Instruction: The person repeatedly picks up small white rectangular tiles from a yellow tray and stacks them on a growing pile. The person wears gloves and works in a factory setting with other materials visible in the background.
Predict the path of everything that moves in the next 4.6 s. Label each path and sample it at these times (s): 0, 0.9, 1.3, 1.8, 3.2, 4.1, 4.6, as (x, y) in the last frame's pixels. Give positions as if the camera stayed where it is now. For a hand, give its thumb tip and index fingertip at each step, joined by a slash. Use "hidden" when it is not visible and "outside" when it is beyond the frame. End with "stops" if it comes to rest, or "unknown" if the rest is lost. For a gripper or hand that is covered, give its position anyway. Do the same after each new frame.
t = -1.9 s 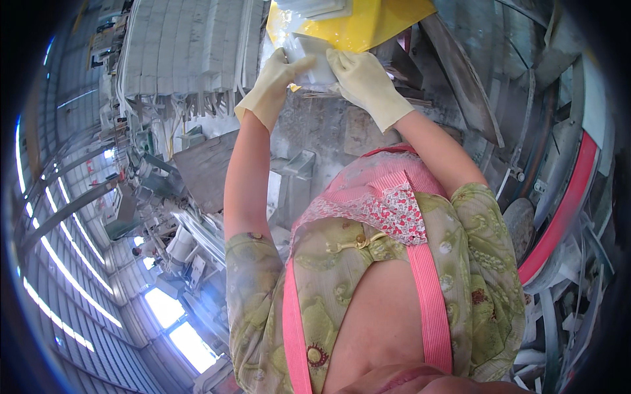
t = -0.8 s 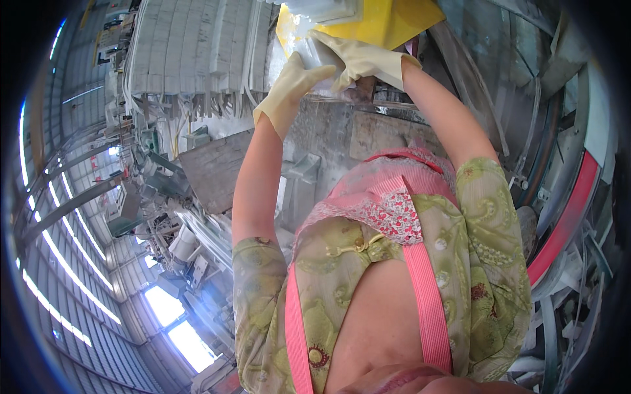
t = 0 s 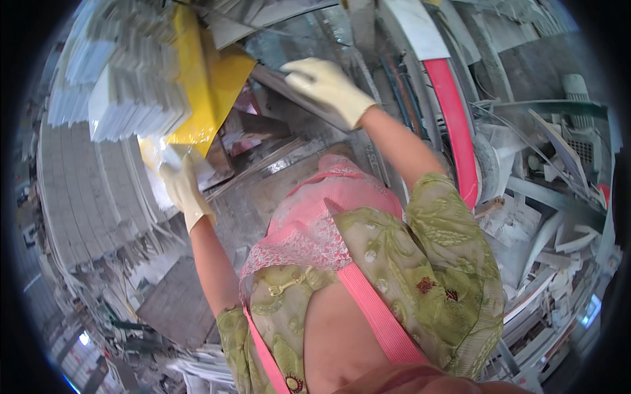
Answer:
white square tile: (428, 41) (393, 3) (409, 25) (453, 118) (454, 85) hidden hidden
left hand: (186, 154)/(167, 161) (181, 167)/(157, 171) (180, 163)/(158, 166) (180, 155)/(158, 162) (187, 149)/(169, 155) (186, 151)/(176, 159) (182, 155)/(171, 157)
right hand: (290, 82)/(286, 70) outside (388, 15)/(411, 8) (449, 100)/(456, 73) (442, 81)/(456, 70) (230, 142)/(220, 116) (429, 68)/(428, 48)

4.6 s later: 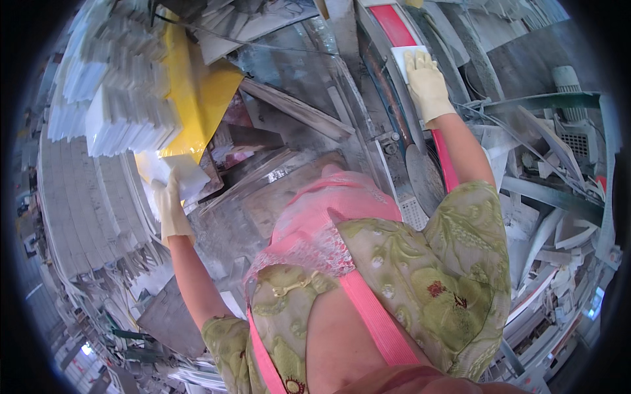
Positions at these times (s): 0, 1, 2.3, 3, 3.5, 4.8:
stack of white square tiles: (182, 176) (179, 174) (182, 179) (179, 180) (180, 176) (73, 124)
white square tile: (412, 62) (187, 171) hidden hidden hidden hidden
left hand: (175, 168)/(165, 170) (172, 166)/(169, 171) (173, 163)/(165, 187) (168, 185)/(165, 187) (190, 177)/(182, 183) (67, 114)/(87, 105)
right hand: (413, 72)/(411, 52) (202, 190)/(194, 157) (205, 189)/(187, 159) (202, 188)/(187, 158) (209, 194)/(193, 168) (84, 66)/(105, 59)

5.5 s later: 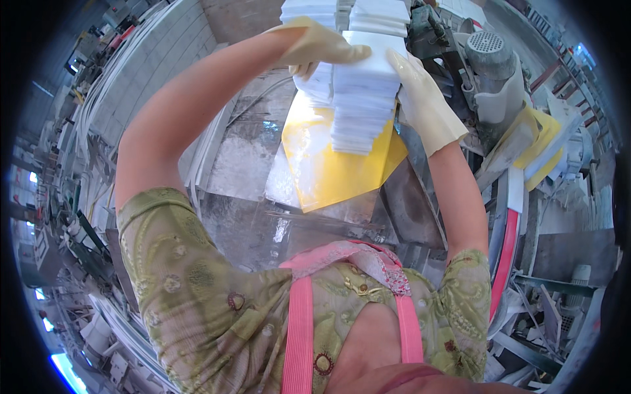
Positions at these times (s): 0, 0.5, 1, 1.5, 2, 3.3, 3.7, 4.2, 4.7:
stack of white square tiles: hidden hidden hidden hidden (513, 209) (526, 212) (410, 188) (256, 243) (207, 339)
left hand: (368, 57)/(327, 68) (349, 40)/(363, 58) (315, 54)/(335, 59) (321, 176)/(333, 177) (332, 183)/(341, 202) (439, 215)/(436, 214) (395, 174)/(411, 180) (236, 258)/(248, 240) (212, 354)/(206, 341)
right hand: (392, 81)/(385, 48) (397, 54)/(387, 52) (409, 56)/(407, 55) (465, 112)/(457, 109) (493, 240)/(490, 243) (527, 205)/(525, 209) (418, 202)/(422, 200) (266, 236)/(274, 243) (206, 330)/(222, 329)

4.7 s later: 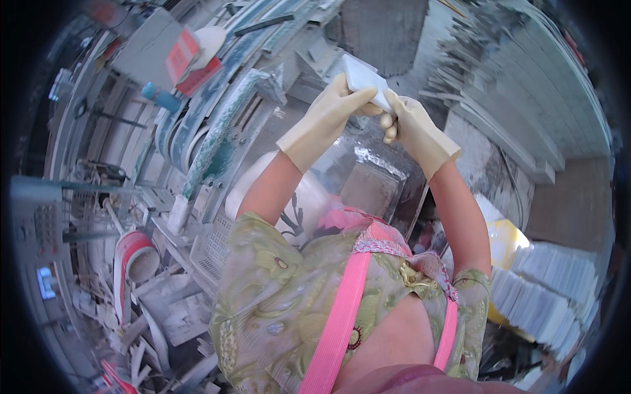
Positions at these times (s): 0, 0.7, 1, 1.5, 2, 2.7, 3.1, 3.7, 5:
stack of white square tiles: (365, 82) (310, 72) (346, 73) (457, 226) (454, 241) (446, 287) (442, 277) (446, 259) (471, 244)
white square tile: hidden hidden hidden hidden outside outside outside outside (465, 249)
left hand: (373, 91)/(382, 88) (311, 70)/(314, 65) (343, 74)/(354, 74) (461, 217)/(458, 228) (464, 246)/(458, 248) (451, 285)/(451, 283) (450, 271)/(447, 270) (451, 249)/(449, 255) (479, 261)/(472, 249)
right hand: (387, 90)/(379, 108) (332, 71)/(328, 91) (367, 82)/(362, 103) (452, 279)/(447, 271) outside (341, 389)/outside (345, 388)/outside outside (455, 245)/(467, 253)

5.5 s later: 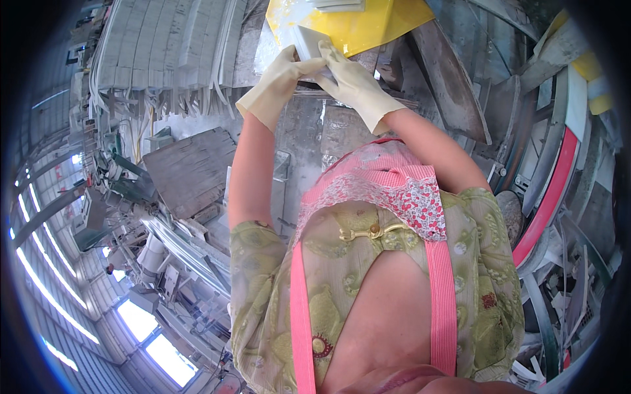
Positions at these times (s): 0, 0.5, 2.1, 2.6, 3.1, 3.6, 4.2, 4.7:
stack of white square tiles: (312, 47) (305, 48) (309, 46) (304, 46) (308, 56) (296, 51) (298, 51) (328, 48)
white square tile: hidden (579, 124) (570, 125) (561, 176) (574, 145) (563, 145) (440, 63) (318, 52)
left hand: (322, 58)/(313, 53) (314, 36)/(300, 39) (323, 38)/(307, 43) (308, 27)/(301, 36) (305, 30)/(299, 33) (314, 46)/(304, 50) (318, 47)/(316, 51) (325, 36)/(337, 57)
right hand: (315, 76)/(323, 41) (436, 76)/(443, 58) (558, 122)/(568, 115) (538, 191)/(561, 171) (563, 165)/(572, 153) (558, 150)/(572, 132) (461, 53)/(454, 51) (328, 50)/(330, 34)

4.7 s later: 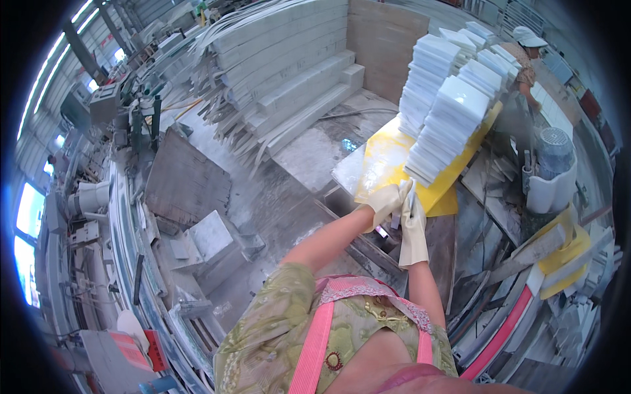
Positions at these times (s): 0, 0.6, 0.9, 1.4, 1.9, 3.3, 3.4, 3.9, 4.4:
stack of white square tiles: (402, 194) (389, 196) (393, 200) (383, 197) (392, 198) (407, 193) (407, 194) (403, 200) (390, 204)
white square tile: (535, 281) (535, 281) (539, 285) (534, 282) (525, 304) (435, 206) (431, 202) hidden hidden
left hand: (411, 186)/(400, 203) (403, 191)/(393, 184) (405, 193)/(388, 180) (391, 189)/(378, 177) (404, 190)/(386, 180) (418, 186)/(392, 191) (418, 184)/(392, 196) (412, 197)/(393, 192) (389, 196)/(386, 196)
right hand: (405, 196)/(407, 186) (485, 263)/(485, 257) (527, 286)/(531, 292) (526, 267)/(540, 274) (512, 304)/(523, 300) (426, 202)/(424, 199) (417, 204)/(417, 198) (409, 224)/(419, 208) (432, 226)/(433, 217)

